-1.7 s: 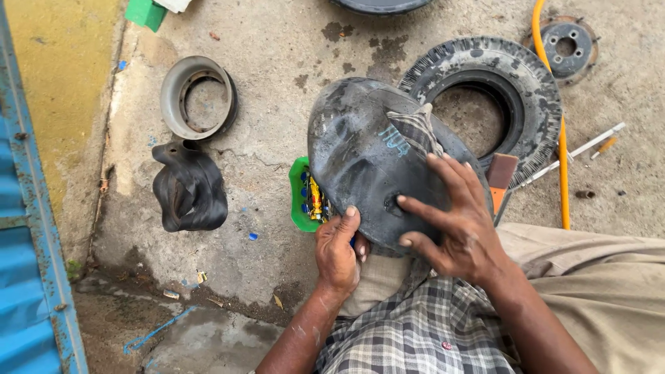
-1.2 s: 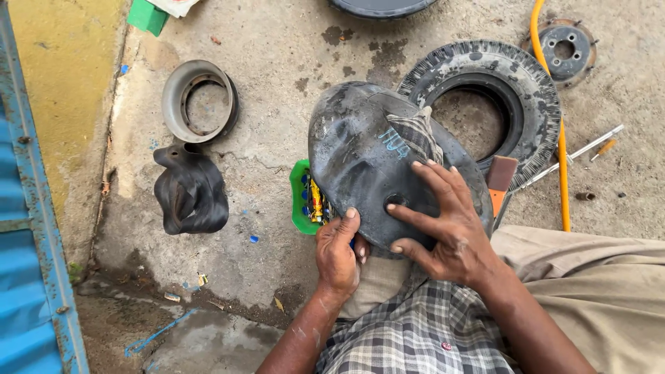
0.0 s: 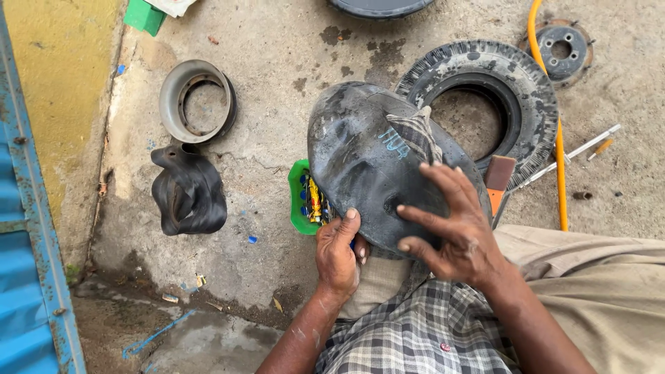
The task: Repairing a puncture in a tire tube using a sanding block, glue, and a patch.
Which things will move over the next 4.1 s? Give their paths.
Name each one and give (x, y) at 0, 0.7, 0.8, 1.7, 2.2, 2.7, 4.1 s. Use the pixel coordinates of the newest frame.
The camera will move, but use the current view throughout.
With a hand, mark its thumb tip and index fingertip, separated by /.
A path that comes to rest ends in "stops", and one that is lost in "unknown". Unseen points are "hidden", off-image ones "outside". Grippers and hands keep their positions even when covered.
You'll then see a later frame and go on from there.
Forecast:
right hand: (399, 247)/(403, 214) (397, 242)/(401, 202) (392, 243)/(396, 202) (397, 246)/(401, 208) (391, 249)/(394, 210) (390, 246)/(392, 206) (384, 243)/(389, 202)

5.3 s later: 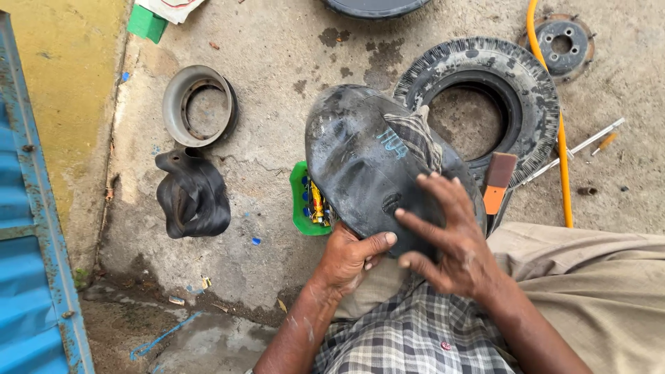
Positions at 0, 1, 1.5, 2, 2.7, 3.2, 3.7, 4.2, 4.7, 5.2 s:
small round tire patch: hidden hidden hidden hidden hidden (324, 280) (436, 259) (456, 245) stops
left hand: (391, 235)/(386, 216) (390, 237)/(384, 212) (390, 237)/(384, 215) (387, 236)/(382, 210) (351, 241)/(357, 237) (331, 243)/(350, 257) (376, 205)/(449, 181) (453, 257)/(453, 228) (434, 234)/(444, 217) (444, 247)/(444, 217)
right hand: (399, 257)/(400, 210) (395, 258)/(394, 217) (398, 257)/(402, 214) (395, 257)/(400, 215) (457, 231)/(462, 205) (458, 278)/(461, 263) (436, 270)/(462, 227) (475, 248)/(482, 220) (471, 249)/(483, 223) (464, 250)/(495, 220)

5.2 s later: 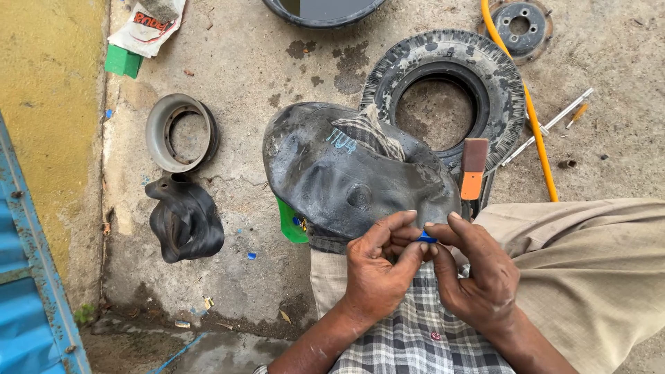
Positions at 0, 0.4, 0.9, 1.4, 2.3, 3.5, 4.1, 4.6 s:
left hand: (418, 243)/(414, 214) (416, 246)/(410, 206) (420, 248)/(417, 212) (420, 238)/(416, 213) (417, 241)/(412, 214) (409, 237)/(407, 219) (411, 239)/(410, 224) (338, 240)/(348, 232)
right hand: (436, 244)/(456, 212) (434, 246)/(446, 206) (486, 219)/(493, 207) (452, 244)/(467, 196) (443, 242)/(448, 207) (482, 248)/(497, 227) (439, 252)/(441, 249) (431, 244)/(431, 206)

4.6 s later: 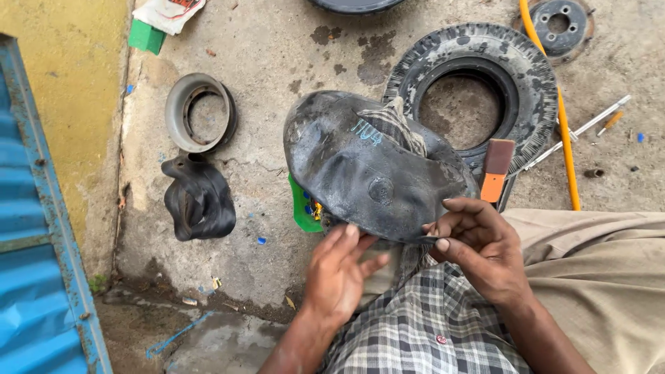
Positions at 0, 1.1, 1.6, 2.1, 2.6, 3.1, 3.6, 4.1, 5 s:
small round tire patch: (429, 239) (392, 203) (386, 202) (410, 189) (388, 202) (385, 201) (383, 201) (386, 202) (370, 172)
left hand: (351, 232)/(361, 225) (341, 194)/(376, 186) (341, 194)/(377, 186) (340, 193)/(375, 185) (341, 191)/(377, 184) (341, 191)/(376, 183) (341, 192)/(375, 183) (340, 192)/(375, 184) (358, 163)/(364, 172)
right hand: (446, 244)/(449, 204) (406, 197)/(403, 162) (399, 196)/(396, 163) (421, 186)/(419, 151) (402, 195)/(393, 159) (396, 194)/(385, 161) (393, 193)/(384, 163) (399, 197)/(397, 165) (374, 166)/(415, 118)

